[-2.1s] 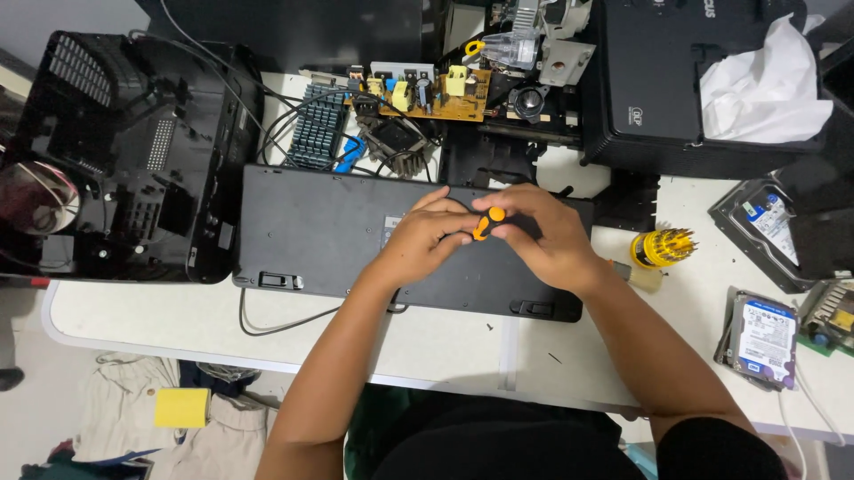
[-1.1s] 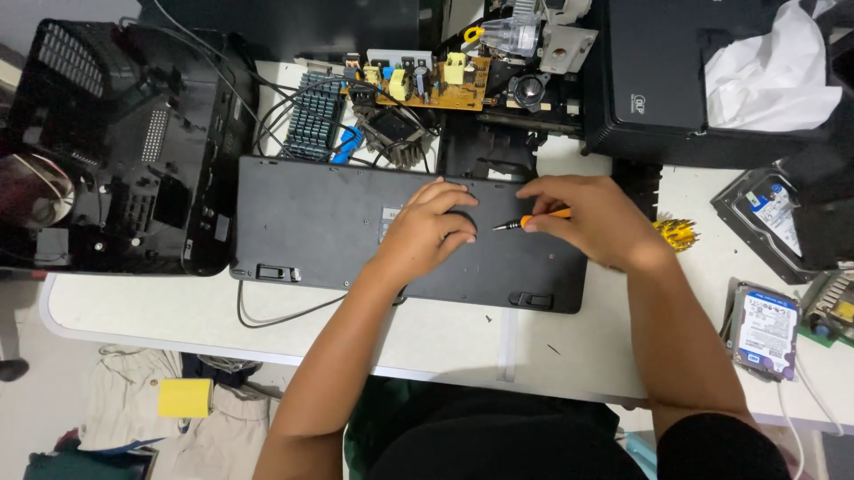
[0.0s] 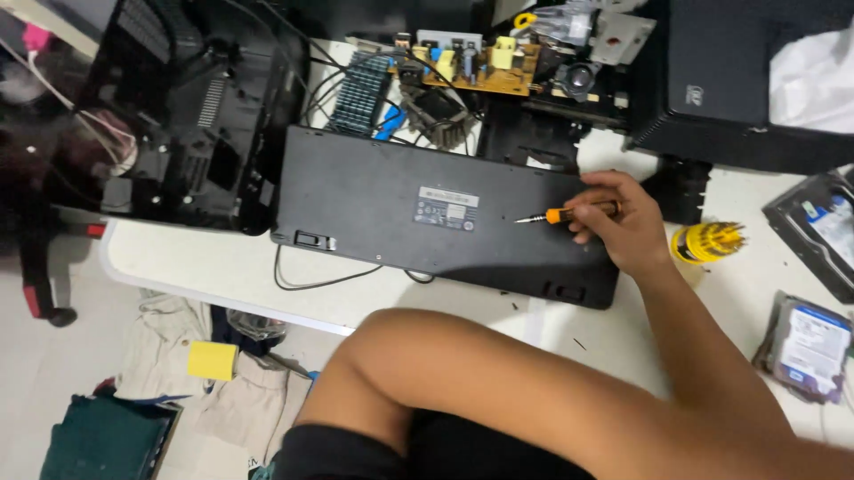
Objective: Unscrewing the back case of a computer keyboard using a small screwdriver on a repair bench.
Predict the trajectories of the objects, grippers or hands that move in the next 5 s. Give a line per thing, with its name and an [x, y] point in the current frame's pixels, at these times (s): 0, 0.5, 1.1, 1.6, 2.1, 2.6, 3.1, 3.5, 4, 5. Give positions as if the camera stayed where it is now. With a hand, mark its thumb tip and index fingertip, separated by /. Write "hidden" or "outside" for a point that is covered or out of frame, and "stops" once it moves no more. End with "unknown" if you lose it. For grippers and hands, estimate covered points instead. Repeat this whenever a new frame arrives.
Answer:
orange and black screwdriver: [568, 213] [579, 207] [642, 241] [624, 245] [613, 249] [614, 244] [624, 242] [610, 223] [614, 251] [624, 240]
left hand: [554, 285]/[578, 260] [566, 247]/[589, 203] [526, 302]/[543, 210] stops
right hand: [578, 209]/[583, 179] [579, 215]/[595, 177] [643, 246]/[682, 211] [622, 250]/[643, 231] [608, 254]/[622, 240] [613, 248]/[621, 231] [649, 240]/[635, 246] [605, 211]/[608, 211] [634, 230]/[613, 260] [601, 240]/[622, 219]

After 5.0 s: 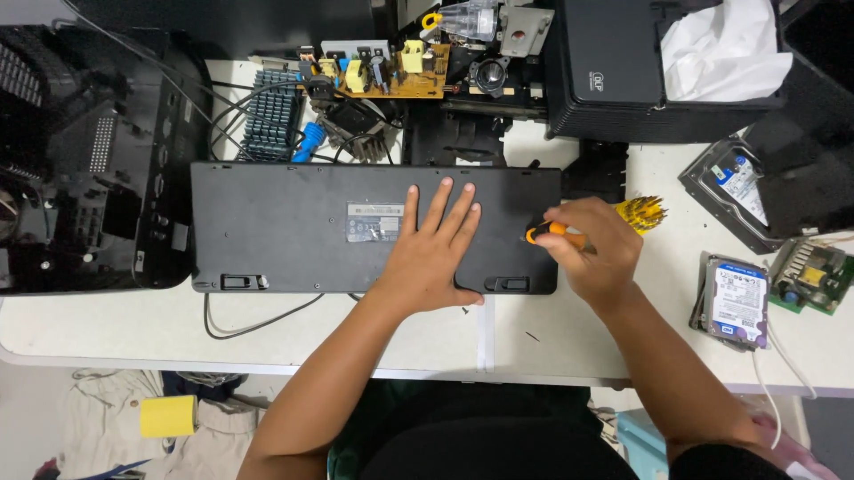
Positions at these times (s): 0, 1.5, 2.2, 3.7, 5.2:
orange and black screwdriver: [554, 232] [557, 224] [556, 225] [574, 226] [607, 191]
left hand: [479, 301]/[478, 209] [480, 301]/[480, 209] [480, 300]/[479, 207] [526, 241]/[525, 236] [520, 250]/[524, 204]
right hand: [533, 236]/[549, 211] [582, 223]/[574, 216] [558, 230]/[572, 210] [597, 228]/[587, 211] [621, 205]/[647, 180]

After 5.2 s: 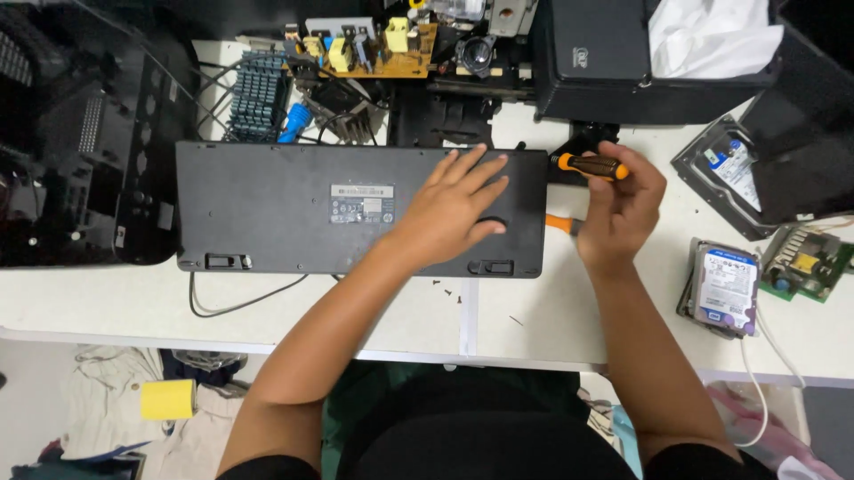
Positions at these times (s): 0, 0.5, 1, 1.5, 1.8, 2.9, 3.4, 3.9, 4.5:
orange and black screwdriver: [587, 165] [580, 142] [577, 142] [562, 146] [545, 132] [545, 131] [540, 143] [561, 132] [549, 135]
left hand: [502, 228]/[507, 182] [518, 222]/[518, 165] stops
right hand: [601, 180]/[627, 153] [595, 150]/[611, 122] [588, 152]/[603, 124] [571, 154]/[586, 126] [536, 133]/[549, 105] [536, 132]/[536, 104] [536, 152]/[531, 128] [539, 137]/[537, 130] [539, 147]/[539, 110]

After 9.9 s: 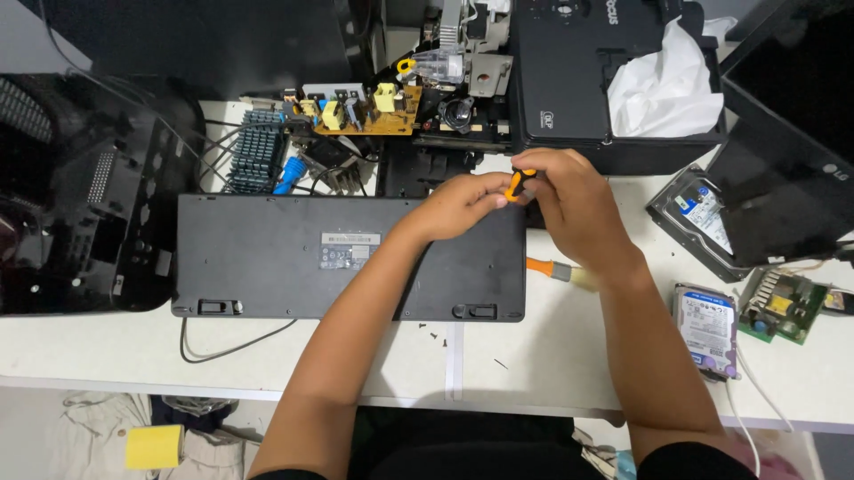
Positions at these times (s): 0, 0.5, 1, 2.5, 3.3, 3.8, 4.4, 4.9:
orange and black screwdriver: [518, 184] [518, 188] [522, 194] [516, 191] [522, 195] [519, 203] [410, 276] [411, 331]
left hand: [512, 200]/[526, 191] [511, 200]/[522, 189] [514, 209]/[523, 194] [519, 210]/[511, 189] [371, 335]/[363, 248] [381, 339]/[368, 243] [386, 332]/[369, 242] [392, 331]/[368, 242]
right hand: [529, 177]/[513, 163] [520, 184]/[509, 167] [530, 194]/[510, 177] [502, 201]/[506, 169] [518, 198]/[527, 163] [522, 207]/[528, 175] [407, 293]/[401, 248] [406, 331]/[398, 313]

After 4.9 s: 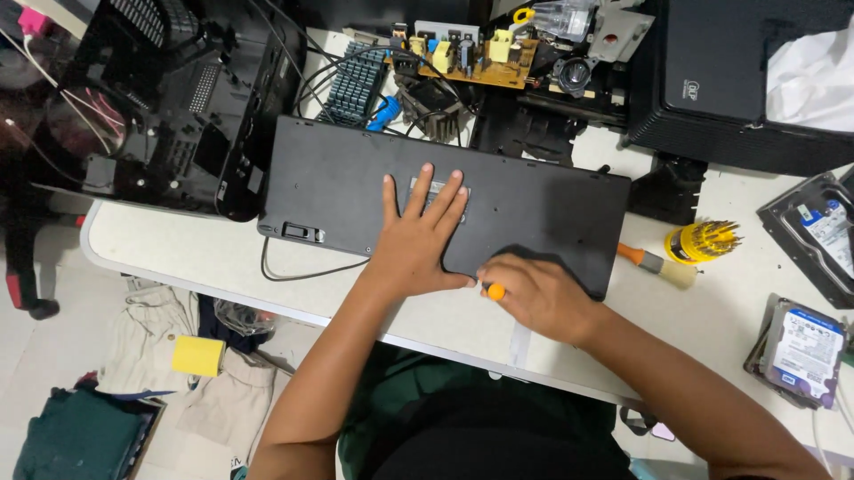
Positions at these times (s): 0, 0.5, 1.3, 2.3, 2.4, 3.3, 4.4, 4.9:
orange and black screwdriver: [492, 288] [501, 262] [507, 260] [491, 280] [493, 271] [504, 263] [496, 266] [494, 267]
right hand: [487, 286]/[482, 267] [497, 271]/[499, 257] [498, 268]/[509, 257] [493, 279]/[491, 279] [495, 277]/[490, 274] [482, 280]/[492, 274] [496, 284]/[501, 268] [485, 281]/[500, 273]

